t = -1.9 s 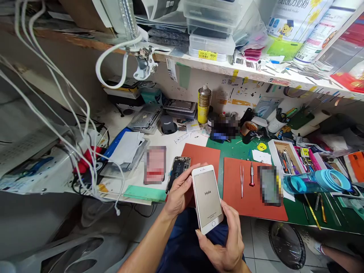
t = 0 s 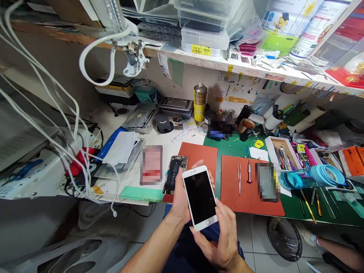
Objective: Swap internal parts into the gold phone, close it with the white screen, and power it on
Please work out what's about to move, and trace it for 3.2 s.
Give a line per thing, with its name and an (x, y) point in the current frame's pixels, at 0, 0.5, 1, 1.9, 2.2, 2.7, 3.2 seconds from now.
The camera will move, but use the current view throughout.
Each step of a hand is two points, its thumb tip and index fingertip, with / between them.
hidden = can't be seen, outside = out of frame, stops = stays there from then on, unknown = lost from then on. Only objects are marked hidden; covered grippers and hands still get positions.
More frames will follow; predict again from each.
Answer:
gold phone with white screen: (201, 197) (201, 197) (200, 197) (208, 191) stops
left hand: (185, 166)/(203, 162) (185, 165)/(203, 161) (185, 166)/(202, 159) (198, 164)/(211, 161) stops
right hand: (197, 223)/(217, 209) (198, 222)/(217, 209) (198, 223)/(217, 207) (205, 216)/(221, 199) (212, 213)/(220, 200) (217, 216)/(213, 215) (214, 215)/(209, 212)

